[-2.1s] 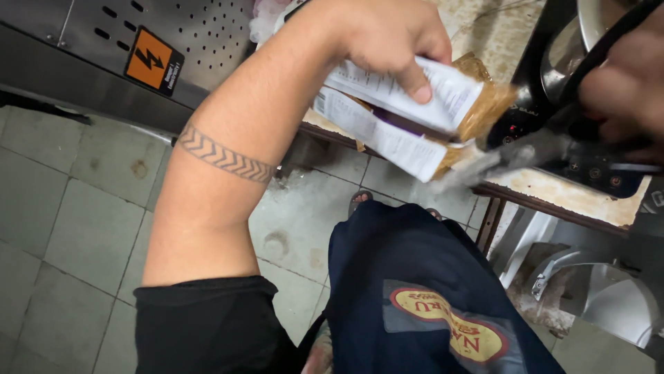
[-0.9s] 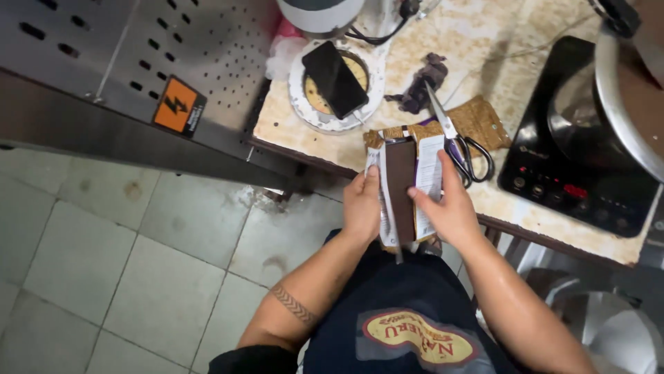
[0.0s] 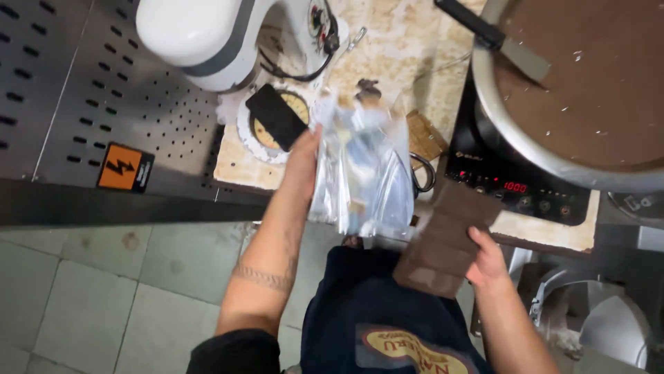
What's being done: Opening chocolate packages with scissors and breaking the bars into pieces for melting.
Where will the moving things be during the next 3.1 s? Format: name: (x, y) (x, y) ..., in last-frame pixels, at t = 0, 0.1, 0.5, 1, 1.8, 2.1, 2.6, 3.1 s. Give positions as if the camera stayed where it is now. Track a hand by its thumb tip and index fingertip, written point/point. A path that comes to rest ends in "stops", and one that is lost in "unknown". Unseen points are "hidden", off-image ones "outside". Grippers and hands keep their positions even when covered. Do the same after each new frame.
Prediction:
opened foil chocolate wrapper: (361, 168) (360, 117) (398, 81) stops
large chocolate bar: (448, 239) (459, 247) (466, 213) (410, 198) (363, 185) (375, 191) (435, 187) (402, 165)
broken chocolate piece: hidden hidden hidden hidden outside (629, 79) (657, 109) hidden
left hand: (322, 124)/(337, 123) (323, 98)/(337, 95) (376, 175)/(370, 150) (371, 225)/(373, 202) (357, 209)/(351, 183) (364, 213)/(362, 189) (408, 208)/(405, 175) (413, 192)/(406, 167)
right hand: (469, 229)/(448, 215) (481, 240)/(459, 225) (474, 219)/(471, 198) (475, 207)/(467, 168) (642, 90)/outside (629, 104)/(650, 75) (475, 202)/(464, 158) (559, 121)/(587, 85)

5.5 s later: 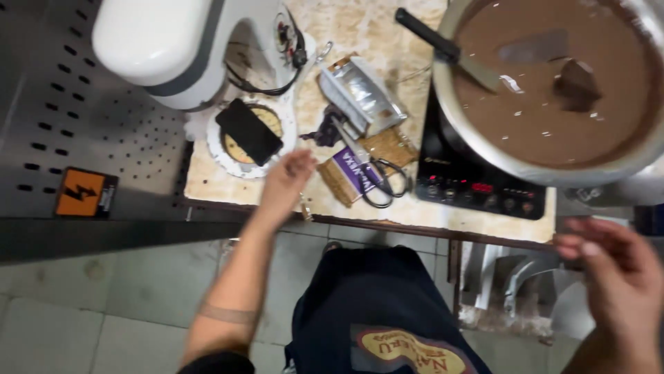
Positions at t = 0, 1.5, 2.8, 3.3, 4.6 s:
black-handled scissors: (367, 166) (337, 158) (465, 320) (454, 337) (399, 257)
gold, purple and white chocolate package: (367, 164) (346, 154) (360, 215) (360, 267) (356, 237)
left hand: (310, 164)/(308, 150) (334, 188)/(325, 164) (336, 225)/(340, 207) (341, 267)/(348, 248) (333, 218)/(344, 216)
right hand: (596, 242)/(601, 229) (371, 200)/(385, 190) (451, 340)/(449, 304) (457, 349)/(467, 314) (392, 249)/(399, 245)

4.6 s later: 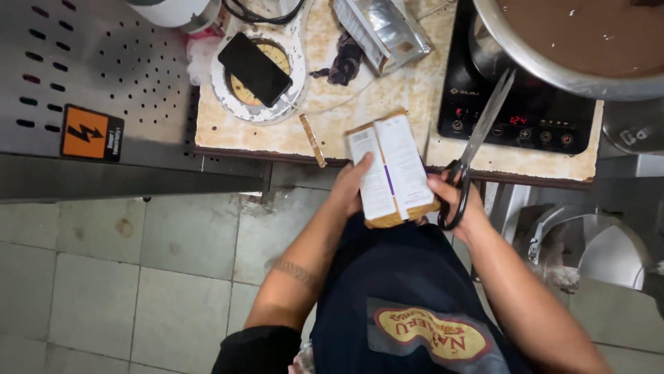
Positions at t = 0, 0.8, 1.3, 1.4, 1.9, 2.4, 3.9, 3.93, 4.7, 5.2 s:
black-handled scissors: (465, 166) (434, 209) (435, 210) (434, 208) (441, 210) (432, 209) (382, 176) (382, 175) (414, 234) (412, 237)
gold, purple and white chocolate package: (391, 170) (374, 127) (378, 126) (379, 125) (373, 119) (373, 121) (379, 112) (379, 112) (382, 120) (391, 122)
gold wrapper strip: hidden hidden hidden hidden hidden hidden (352, 176) (349, 174) (305, 126) (305, 126)
left hand: (366, 152)/(376, 151) (366, 177)/(372, 171) (376, 179)/(380, 180) (375, 179)/(379, 181) (377, 179)/(380, 180) (376, 179)/(380, 180) (361, 198)/(361, 199) (358, 193)/(357, 194) (343, 148)/(342, 136) (365, 171)/(363, 166)
right hand: (431, 183)/(437, 179) (429, 219)/(429, 213) (433, 224)/(439, 221) (432, 225)/(442, 222) (442, 227)/(446, 223) (429, 225)/(435, 224) (376, 186)/(381, 192) (378, 184)/(384, 190) (412, 245)/(416, 250) (404, 246)/(407, 253)

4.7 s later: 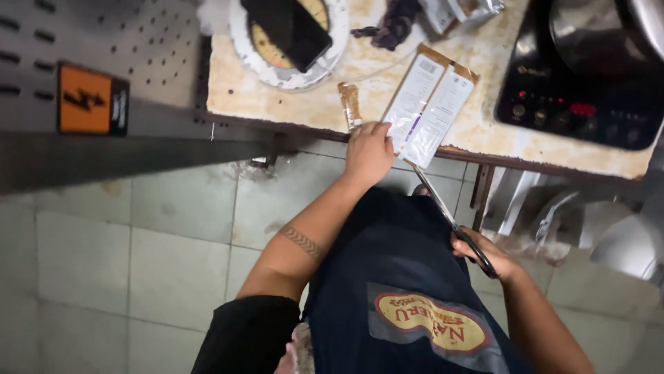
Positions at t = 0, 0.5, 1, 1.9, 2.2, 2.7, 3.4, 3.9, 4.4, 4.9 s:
black-handled scissors: (455, 229) (454, 233) (448, 216) (454, 197) (455, 197) (459, 208) (478, 261) (469, 227) (457, 206) (451, 190)
gold, purple and white chocolate package: (430, 106) (434, 107) (433, 112) (423, 121) (423, 126) (434, 157) (439, 139) (439, 152) (431, 150) (436, 168)
left hand: (390, 139)/(389, 126) (408, 163)/(404, 156) (421, 156)/(420, 165) (418, 170)/(417, 175) (416, 164)/(416, 165) (421, 192)/(426, 187) (430, 172)/(431, 172) (429, 186)/(432, 183) (426, 187)/(430, 181) (424, 200)/(428, 194)
right hand: (455, 242)/(455, 244) (449, 243)/(447, 248) (439, 222)/(439, 231) (446, 202)/(448, 215) (446, 203)/(451, 219) (457, 219)/(458, 228) (477, 277)/(473, 284) (464, 235)/(463, 249) (452, 213)/(456, 228) (445, 197)/(454, 216)

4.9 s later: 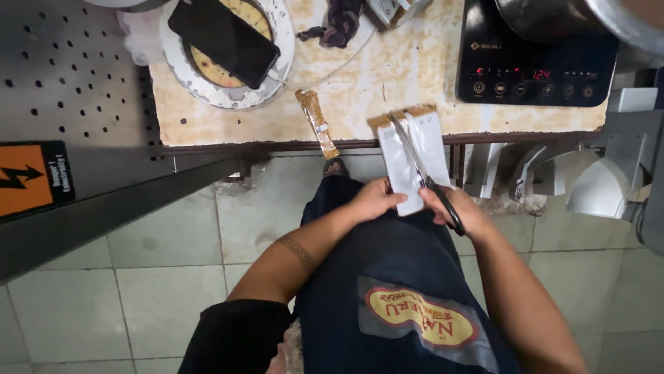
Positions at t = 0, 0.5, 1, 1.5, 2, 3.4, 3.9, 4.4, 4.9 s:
black-handled scissors: (428, 183) (452, 208) (453, 219) (464, 248) (455, 225) (505, 218) (470, 252) (457, 228) (447, 191)
gold, purple and white chocolate package: (413, 159) (420, 159) (420, 156) (424, 135) (424, 150) (421, 149) (423, 140) stops
left hand: (404, 194)/(407, 187) (405, 194)/(408, 189) (411, 192)/(416, 186) (412, 172)/(415, 167) (414, 186)/(417, 180) (410, 185)/(414, 177) (421, 174)/(422, 160) (418, 176)/(419, 164) (418, 177)/(417, 166)
right hand: (422, 191)/(434, 208) (457, 223)/(447, 228) (455, 230)/(446, 242) (470, 268)/(458, 272) (457, 238)/(449, 245) (537, 239)/(480, 246) (487, 273)/(467, 271) (460, 237)/(449, 246) (449, 202)/(437, 212)

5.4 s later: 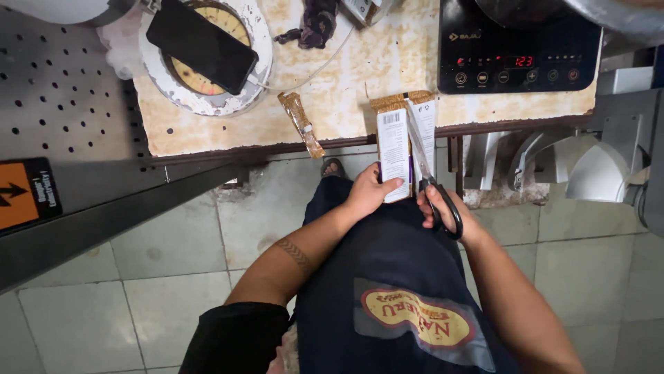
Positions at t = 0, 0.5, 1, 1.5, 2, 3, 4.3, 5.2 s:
black-handled scissors: (427, 181) (454, 182) (528, 198) (604, 241) (612, 243) (604, 269) (548, 230) (535, 163)
gold, purple and white chocolate package: (406, 146) (411, 149) (442, 152) (447, 161) (449, 171) (462, 178) (437, 184) (390, 160)
left hand: (401, 181)/(399, 168) (388, 180)/(381, 167) (391, 178)/(396, 164) (387, 179)/(390, 157) (384, 182)/(388, 160) (395, 182)/(401, 156) (374, 185)/(380, 163) (360, 175)/(368, 147)
right hand: (430, 186)/(421, 202) (454, 190)/(450, 207) (552, 243)/(527, 212) (612, 283)/(581, 238) (623, 295)/(604, 255) (599, 323)/(601, 269) (551, 262)/(545, 245) (537, 204)/(500, 191)

